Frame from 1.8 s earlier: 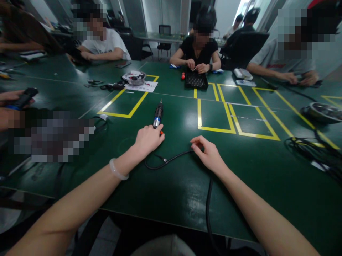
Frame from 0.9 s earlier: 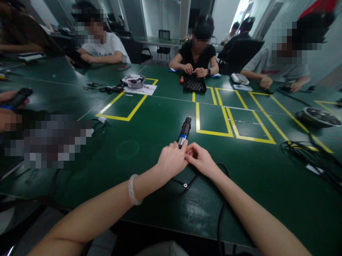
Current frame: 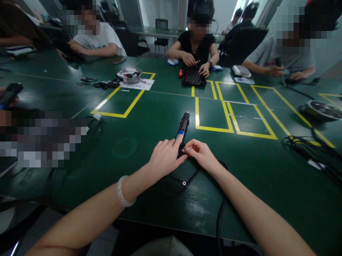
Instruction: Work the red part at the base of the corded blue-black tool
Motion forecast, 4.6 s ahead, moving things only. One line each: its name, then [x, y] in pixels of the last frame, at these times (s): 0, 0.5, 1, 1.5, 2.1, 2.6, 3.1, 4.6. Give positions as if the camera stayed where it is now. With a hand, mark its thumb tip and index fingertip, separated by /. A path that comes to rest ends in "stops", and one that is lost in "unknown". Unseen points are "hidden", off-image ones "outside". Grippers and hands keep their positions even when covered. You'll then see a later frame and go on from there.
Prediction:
corded blue-black electric screwdriver: [181, 133] [180, 134] [180, 133] [174, 132] [135, 112] [123, 105] [123, 106] [179, 136]
left hand: [185, 154]/[182, 136] [185, 152]/[184, 138] [183, 152]/[184, 142] [176, 150]/[177, 139] [138, 124]/[137, 117] [126, 115]/[124, 108] [128, 118]/[124, 109] [185, 158]/[182, 141]
right hand: [184, 149]/[186, 150] [183, 148]/[186, 149] [185, 147]/[185, 150] [196, 141]/[194, 143] [196, 142]/[194, 143] [196, 143]/[193, 144] [193, 144]/[191, 145] [185, 154]/[185, 151]

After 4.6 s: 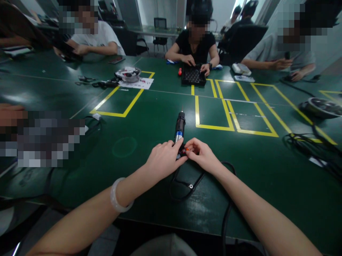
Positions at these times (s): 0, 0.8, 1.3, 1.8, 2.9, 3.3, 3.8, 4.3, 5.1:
corded blue-black electric screwdriver: [179, 134] [179, 135] [179, 135] [180, 134] [158, 125] [131, 112] [122, 108] [123, 108] [159, 124]
left hand: [185, 156]/[182, 140] [184, 157]/[182, 141] [185, 157]/[183, 141] [185, 157]/[183, 141] [163, 141]/[162, 130] [138, 123]/[135, 116] [129, 117]/[125, 111] [130, 119]/[125, 111] [167, 140]/[164, 129]
right hand: [186, 153]/[186, 150] [186, 154]/[186, 151] [186, 155]/[187, 152] [186, 153]/[186, 152] [195, 146]/[193, 142] [196, 145]/[193, 140] [194, 146]/[191, 140] [193, 146]/[190, 141] [188, 149]/[184, 145]

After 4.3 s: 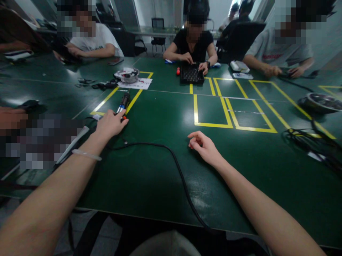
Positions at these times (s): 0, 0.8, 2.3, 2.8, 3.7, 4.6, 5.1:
corded blue-black electric screwdriver: [122, 108] [158, 123] [180, 132] [180, 132] [180, 133] [179, 132] [155, 121]
left hand: [130, 119]/[125, 111] [166, 138]/[163, 128] [180, 148]/[183, 139] [180, 148]/[183, 139] [181, 148]/[184, 138] [185, 151]/[184, 139] [159, 137]/[158, 126]
right hand: [191, 143]/[189, 139] [187, 147]/[183, 142] [186, 147]/[188, 145] [186, 147]/[188, 145] [185, 149]/[188, 146] [188, 144]/[187, 143] [190, 142]/[190, 141]

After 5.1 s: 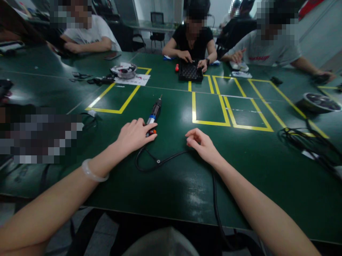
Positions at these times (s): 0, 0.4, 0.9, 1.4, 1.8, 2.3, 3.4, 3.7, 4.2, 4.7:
corded blue-black electric screwdriver: [152, 118] [130, 108] [122, 102] [122, 103] [132, 109] [165, 125] [176, 129] stops
left hand: [156, 134]/[155, 123] [136, 120]/[135, 112] [128, 114]/[125, 107] [130, 115]/[125, 106] [140, 121]/[137, 114] [175, 142]/[172, 135] [185, 151]/[184, 136] stops
right hand: [188, 140]/[187, 138] [189, 138]/[189, 137] [189, 138]/[188, 138] [188, 139]/[187, 139] [188, 139]/[186, 138] [182, 144]/[181, 141] [185, 144]/[187, 142] [185, 145]/[187, 143] [184, 145]/[186, 143] [188, 145]/[185, 142]

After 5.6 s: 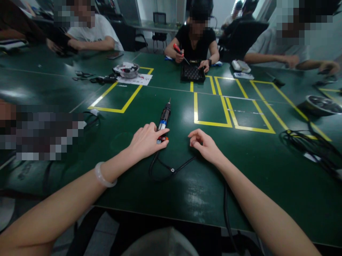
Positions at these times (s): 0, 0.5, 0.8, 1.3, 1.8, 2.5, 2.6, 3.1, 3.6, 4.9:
corded blue-black electric screwdriver: [162, 124] [134, 108] [126, 104] [120, 101] [124, 104] [155, 120] [163, 122] [185, 128] stops
left hand: [167, 141]/[168, 130] [140, 121]/[139, 113] [132, 113]/[130, 107] [127, 109]/[124, 103] [132, 116]/[129, 109] [163, 134]/[161, 128] [169, 137]/[167, 131] [190, 144]/[189, 137] [187, 148]/[190, 134] [186, 146]/[189, 133]
right hand: [193, 143]/[189, 138] [194, 140]/[192, 136] [194, 140]/[192, 136] [194, 141]/[191, 137] [193, 141]/[190, 139] [189, 143]/[186, 141] [186, 146]/[183, 144] [188, 143]/[191, 141] [189, 143]/[191, 141] [191, 146]/[188, 137]

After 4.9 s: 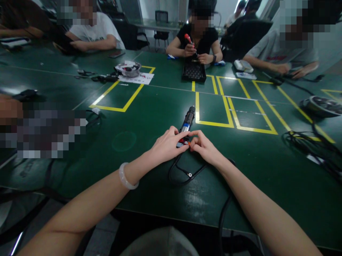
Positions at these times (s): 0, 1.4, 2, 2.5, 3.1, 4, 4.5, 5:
corded blue-black electric screwdriver: [185, 127] [146, 113] [124, 100] [123, 101] [135, 109] [182, 127] [184, 128] [186, 128]
left hand: [188, 146]/[190, 133] [149, 125]/[148, 117] [127, 111]/[126, 105] [129, 112]/[125, 104] [142, 121]/[139, 112] [185, 144]/[186, 132] [186, 148]/[185, 132] [187, 149]/[186, 134]

